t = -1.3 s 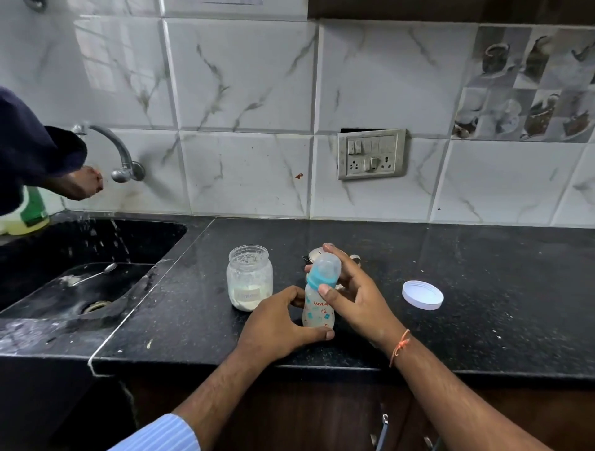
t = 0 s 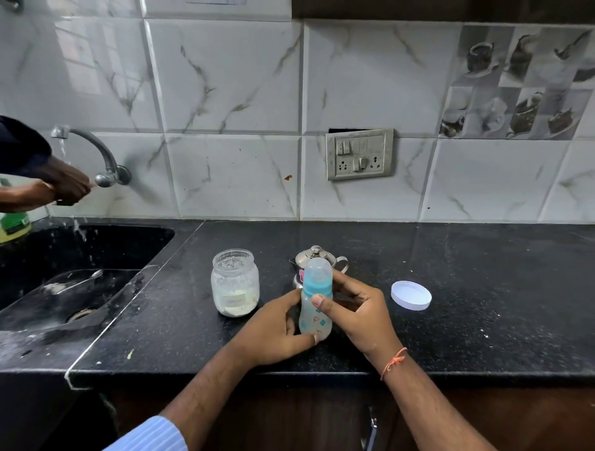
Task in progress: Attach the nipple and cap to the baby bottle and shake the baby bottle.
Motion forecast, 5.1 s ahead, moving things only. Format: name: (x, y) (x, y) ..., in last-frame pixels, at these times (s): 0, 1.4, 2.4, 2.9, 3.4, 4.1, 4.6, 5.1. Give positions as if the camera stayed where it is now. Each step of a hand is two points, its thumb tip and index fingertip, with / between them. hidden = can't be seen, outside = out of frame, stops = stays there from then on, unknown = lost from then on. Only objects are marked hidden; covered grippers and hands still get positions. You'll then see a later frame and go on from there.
baby bottle with blue collar: (316, 299) (312, 300) (313, 296) (314, 294) (315, 294) (317, 298) (353, 294) (347, 299)
left hand: (313, 335)/(316, 298) (321, 342)/(317, 297) (332, 335)/(317, 299) (334, 325)/(313, 299) (338, 330)/(313, 305) (327, 342)/(321, 307) (322, 341)/(309, 288) (329, 350)/(311, 281)
right hand: (316, 298)/(324, 267) (312, 298)/(319, 267) (312, 298)/(318, 268) (314, 302)/(324, 265) (315, 299)/(324, 265) (304, 317)/(341, 246) (350, 287)/(384, 258) (347, 283)/(377, 259)

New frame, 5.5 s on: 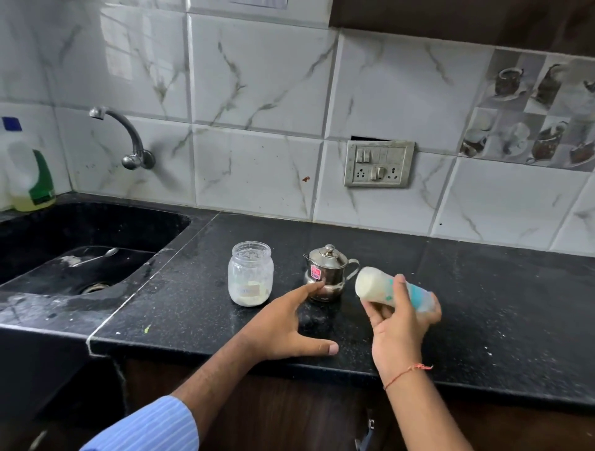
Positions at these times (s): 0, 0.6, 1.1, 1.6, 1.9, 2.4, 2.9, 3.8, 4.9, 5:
baby bottle with blue collar: (394, 292) (347, 302) (346, 301) (345, 301) (368, 293) (372, 293) (367, 293) (358, 297) (377, 286) (362, 292)
left hand: (338, 345)/(322, 279) (337, 346)/(322, 282) (333, 346)/(322, 286) (329, 344)/(323, 288) (332, 337)/(324, 287) (331, 327)/(289, 329) (331, 327)/(290, 331) (329, 337)/(317, 286) stops
right hand: (388, 277)/(412, 278) (352, 283)/(379, 268) (353, 282)/(377, 268) (352, 281)/(378, 268) (372, 277)/(398, 271) (376, 277)/(401, 272) (368, 276)/(396, 268) (364, 277)/(388, 268) (376, 270)/(401, 269) (370, 270)/(391, 266)

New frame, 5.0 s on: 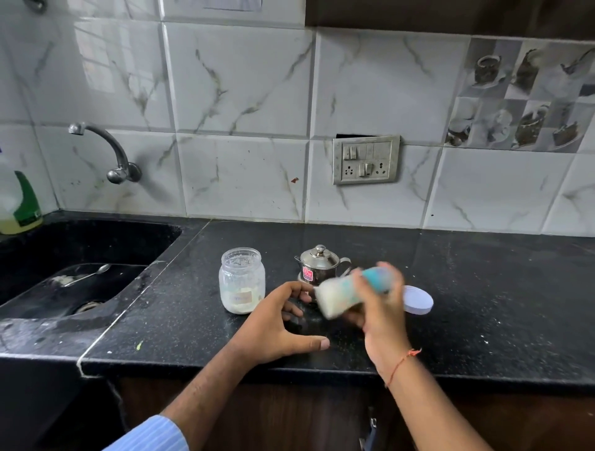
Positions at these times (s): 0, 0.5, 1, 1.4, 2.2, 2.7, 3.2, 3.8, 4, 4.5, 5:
baby bottle with blue collar: (354, 290) (341, 299) (333, 291) (371, 285) (335, 294) (330, 297) (334, 295) (361, 285) (353, 290) (363, 292) (330, 287)
left hand: (326, 341)/(313, 289) (327, 342)/(314, 291) (322, 321)/(318, 303) (326, 323)/(316, 290) (329, 339)/(309, 280) (327, 339)/(309, 281) (327, 340)/(311, 281) (329, 344)/(313, 284) (317, 312)/(315, 284) (319, 314)/(317, 287) (317, 311)/(308, 289)
right hand: (361, 268)/(382, 262) (348, 272)/(371, 260) (329, 281)/(362, 251) (361, 273)/(386, 265) (337, 276)/(361, 264) (332, 279)/(361, 261) (338, 277)/(365, 261) (362, 269)/(384, 267) (361, 271)/(359, 274) (372, 274)/(347, 279) (336, 278)/(360, 262)

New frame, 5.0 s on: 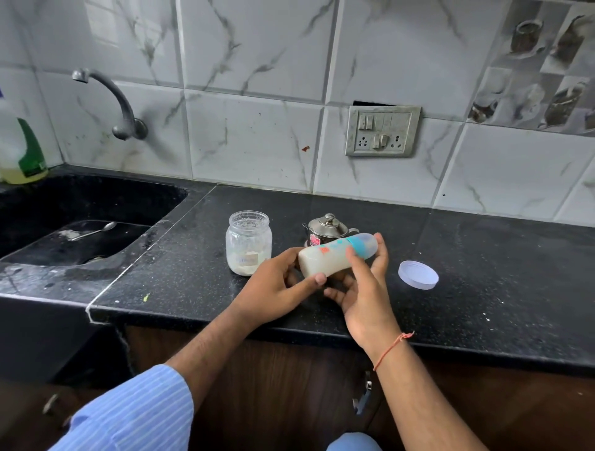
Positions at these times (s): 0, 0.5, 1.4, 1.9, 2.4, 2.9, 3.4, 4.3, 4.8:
baby bottle with blue collar: (337, 255) (355, 254) (381, 253) (355, 257) (334, 264) (345, 256) (361, 253) (336, 264) (355, 252)
left hand: (323, 277)/(314, 256) (337, 306)/(314, 249) (336, 304)/(310, 245) stops
right hand: (345, 246)/(370, 233) (351, 248)/(385, 231) (372, 236)/(396, 241) (357, 237)/(384, 236) (341, 241)/(369, 235) (348, 239)/(374, 232) (359, 239)/(385, 235) (343, 242)/(368, 232) (354, 238)/(379, 234)

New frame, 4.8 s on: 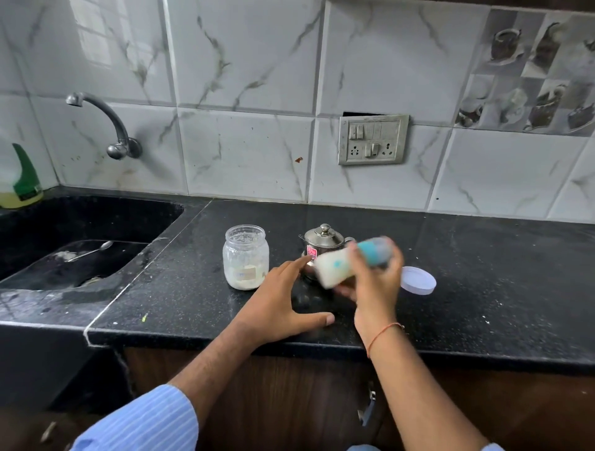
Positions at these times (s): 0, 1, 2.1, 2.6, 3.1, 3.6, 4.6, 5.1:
baby bottle with blue collar: (352, 261) (336, 274) (332, 276) (372, 258) (378, 255) (374, 260) (340, 268) (364, 272)
left hand: (332, 316)/(309, 255) (330, 303)/(317, 274) (324, 298)/(311, 269) (311, 272)/(309, 267) (332, 310)/(309, 250) (332, 310)/(309, 249) (331, 310)/(311, 256) (331, 312)/(312, 258)
right hand: (350, 247)/(375, 242) (343, 251)/(349, 248) (342, 250)/(360, 248) (359, 251)/(399, 246) (368, 249)/(396, 244) (360, 251)/(389, 246) (324, 271)/(354, 243) (355, 284)/(372, 249)

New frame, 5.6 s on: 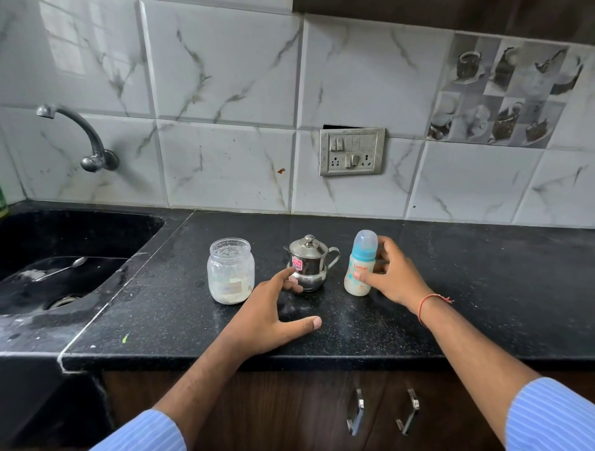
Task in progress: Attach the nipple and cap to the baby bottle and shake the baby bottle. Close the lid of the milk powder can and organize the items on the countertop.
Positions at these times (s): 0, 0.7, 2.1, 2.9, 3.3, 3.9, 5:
baby bottle with blue collar: (361, 263) (358, 285) stops
clear milk powder jar: (231, 272) (231, 272) (305, 298) stops
white round jar lid: (401, 288) (401, 288) (311, 273) (303, 275) stops
left hand: (317, 320)/(293, 266) (269, 295)/(214, 251) (325, 327)/(302, 287) (324, 327)/(300, 286) (324, 328)/(301, 289) (326, 327)/(302, 292) (324, 325)/(299, 296)
right hand: (356, 278)/(367, 244) (372, 293)/(410, 259) (320, 292)/(293, 252) (286, 286)/(327, 261) (285, 281)/(284, 250) (297, 290)/(281, 260) (288, 289)/(291, 260)

